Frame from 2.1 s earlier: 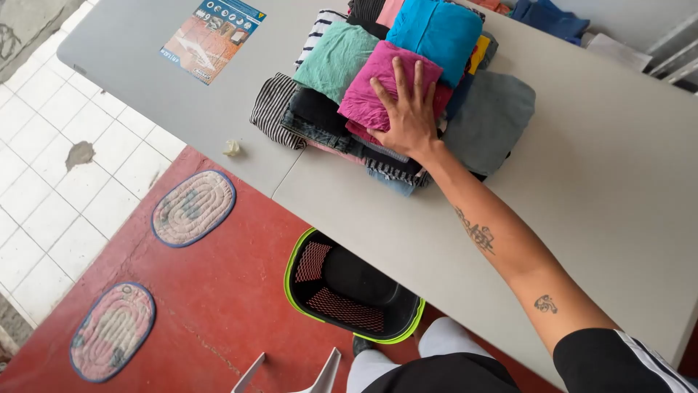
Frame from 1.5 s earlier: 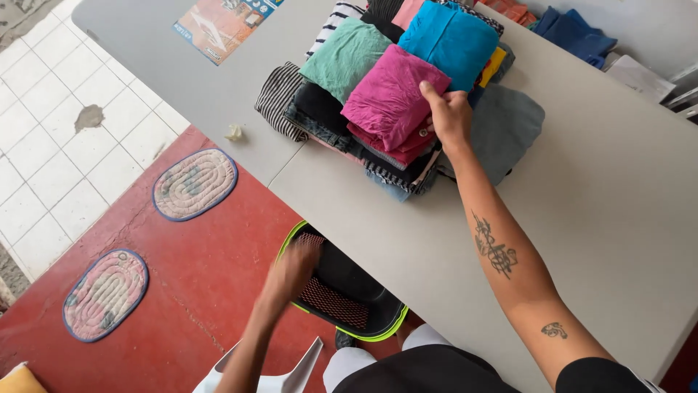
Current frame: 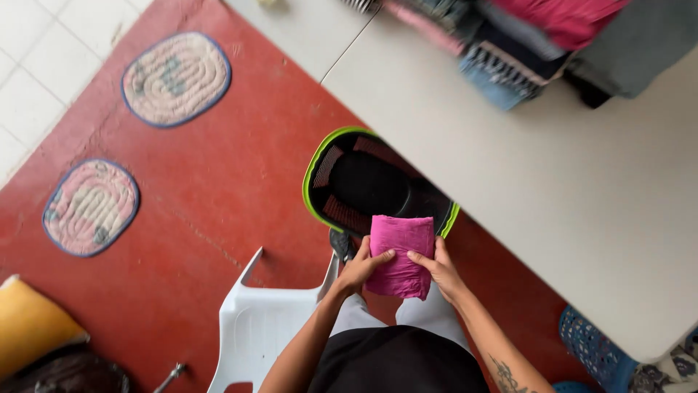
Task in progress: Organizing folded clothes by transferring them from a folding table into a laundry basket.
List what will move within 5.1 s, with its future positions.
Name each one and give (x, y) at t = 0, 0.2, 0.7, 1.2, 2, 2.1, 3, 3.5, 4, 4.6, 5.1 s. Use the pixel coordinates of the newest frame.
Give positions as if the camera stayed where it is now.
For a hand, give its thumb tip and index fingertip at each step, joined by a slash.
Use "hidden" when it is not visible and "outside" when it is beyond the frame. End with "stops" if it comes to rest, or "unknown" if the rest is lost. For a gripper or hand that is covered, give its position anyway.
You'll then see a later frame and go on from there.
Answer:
folded magenta garment: (400, 255) (383, 252) (378, 181) (363, 167) (352, 167) stops
folded bright blue garment: outside outside outside outside outside outside outside outside outside outside (486, 173)
left hand: (396, 252)/(384, 240) (380, 246)/(375, 239) (367, 180)/(361, 174) (355, 171)/(351, 163) (368, 181)/(365, 177) (369, 185)/(367, 182) (445, 183)/(458, 182) (642, 4)/outside (632, 6)/outside outside (512, 179)/(478, 123)
right hand: (405, 252)/(420, 238) (388, 244)/(401, 236) (378, 181)/(392, 175) (366, 172)/(377, 169) (376, 192)/(379, 189) (377, 197)/(380, 195) (468, 193)/(463, 187) outside outside outside (526, 186)/(534, 149)

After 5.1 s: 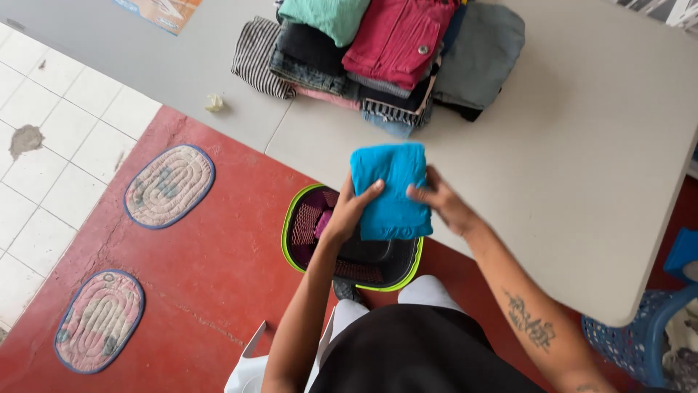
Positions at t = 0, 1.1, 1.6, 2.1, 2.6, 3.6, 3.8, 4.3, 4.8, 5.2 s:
folded bright blue garment: (390, 191) (365, 276) (342, 235) (327, 221) stops
folded crimson shorts with button: (397, 39) (397, 39) (397, 39) (397, 39) (397, 39) (397, 39) (397, 39) (403, 37) (407, 30) (440, 41)
left hand: (387, 186)/(364, 154) (358, 279)/(345, 259) (331, 237)/(323, 227) (327, 226)/(318, 215) (335, 229)/(326, 220) (357, 250)/(365, 248) (376, 238)/(385, 233) (403, 239)/(408, 234) (399, 236)/(405, 230) (368, 186)/(369, 174)
right hand: (397, 188)/(409, 162) (351, 278)/(382, 265) (332, 245)/(352, 234) (326, 219)/(342, 218) (342, 232)/(342, 231) (383, 246)/(380, 245) (408, 186)/(403, 187) (409, 42)/(446, 51) (416, 28)/(450, 25) (443, 53)/(480, 35)

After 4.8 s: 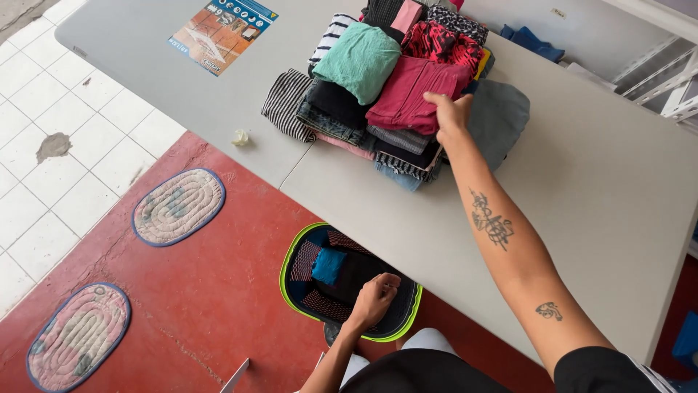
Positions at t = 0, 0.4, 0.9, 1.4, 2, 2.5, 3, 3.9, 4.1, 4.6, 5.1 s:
folded crimson shorts with button: (418, 96) (446, 112) (398, 254) (357, 340) (354, 332) (365, 284) (359, 265) (355, 268) stops
left hand: (392, 289)/(400, 284) (366, 236)/(368, 224) (391, 247)/(388, 243) (332, 313)/(361, 329) (349, 320)/(348, 313) (357, 277)/(349, 270) (359, 280)/(359, 266) (358, 280)/(358, 275) (360, 285)/(361, 279) (364, 334)/(364, 329) (376, 307)/(383, 301)
right hand: (427, 94)/(458, 95) (449, 122)/(485, 110) (423, 256)/(438, 235) (363, 312)/(367, 314) (363, 335)/(373, 329) (368, 286)/(380, 282) (363, 273)/(374, 270) (369, 279)/(366, 270) (366, 291)/(362, 280) (376, 335)/(376, 323) (396, 322)/(393, 317)

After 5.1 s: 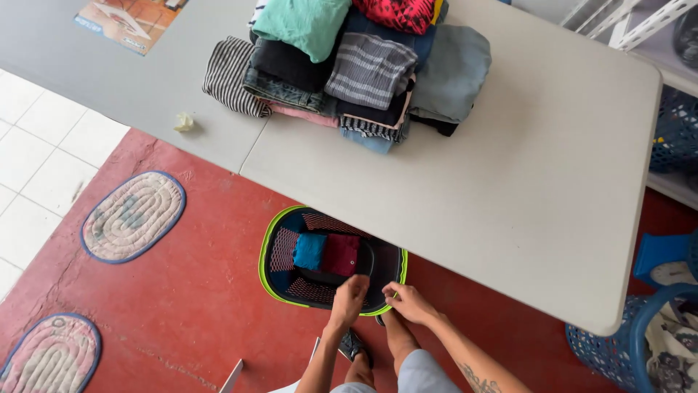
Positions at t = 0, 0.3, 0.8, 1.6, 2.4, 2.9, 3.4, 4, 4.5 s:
folded gray striped garment: (371, 70) (371, 70) (374, 74) (391, 93) (329, 246) (337, 315) (346, 261) (342, 246) (312, 248)
left hand: (364, 289)/(370, 282) (367, 205)/(372, 196) (367, 79)/(343, 67) (365, 87)/(360, 79) (294, 238)/(306, 239) (328, 303)/(329, 308) (335, 255)/(332, 253) (332, 246)/(327, 240) (289, 252)/(286, 243)
right hand: (387, 300)/(383, 296) (394, 204)/(389, 202) (389, 69)/(402, 70) (420, 79)/(418, 69) (357, 224)/(346, 226) (335, 316)/(344, 306) (345, 265)/(356, 260) (345, 253)/(355, 247) (361, 251)/(357, 250)

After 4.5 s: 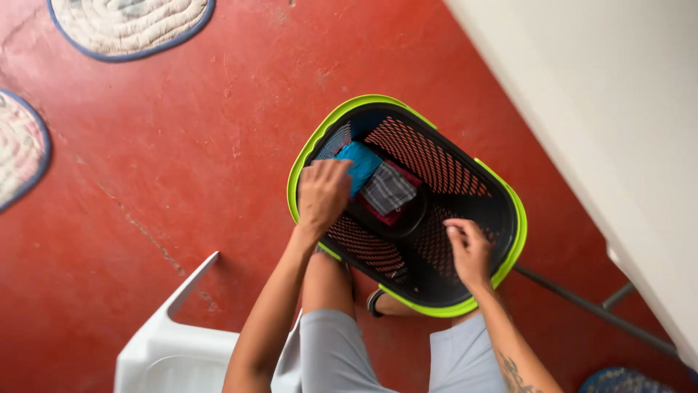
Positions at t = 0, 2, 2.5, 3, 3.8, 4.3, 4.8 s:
folded gray striped garment: (387, 189) hidden outside outside stops
black laundry basket with green rim: (406, 205) hidden outside outside stops

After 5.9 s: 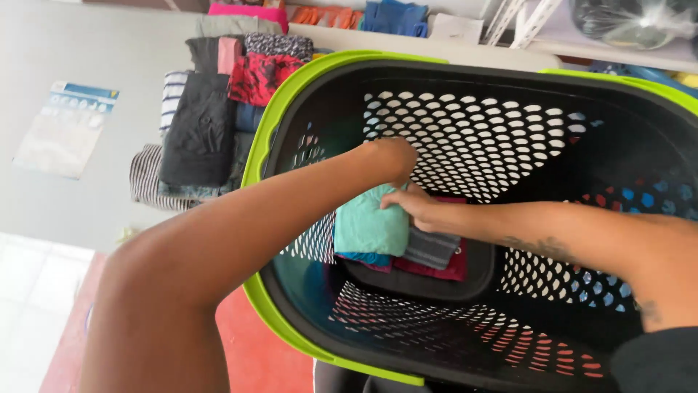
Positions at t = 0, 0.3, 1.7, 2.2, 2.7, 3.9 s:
folded crimson shorts with button: (438, 265) (438, 265) (351, 314) (397, 324) (269, 390) (307, 274)
folded gray striped garment: (432, 242) (432, 242) (346, 279) (386, 294) (241, 380) (299, 272)
folded mint green garment: (372, 222) (365, 225) (307, 247) (324, 284) outside (267, 279)
black laundry basket with green rim: (474, 224) (474, 224) (385, 242) (389, 269) outside (309, 284)
left hand: (397, 186)/(396, 174) (396, 188)/(389, 177) (250, 157)/(250, 160) (184, 218)/(182, 223) outside (241, 310)/(230, 294)
right hand: (380, 206)/(387, 189) (372, 218)/(380, 204) unknown

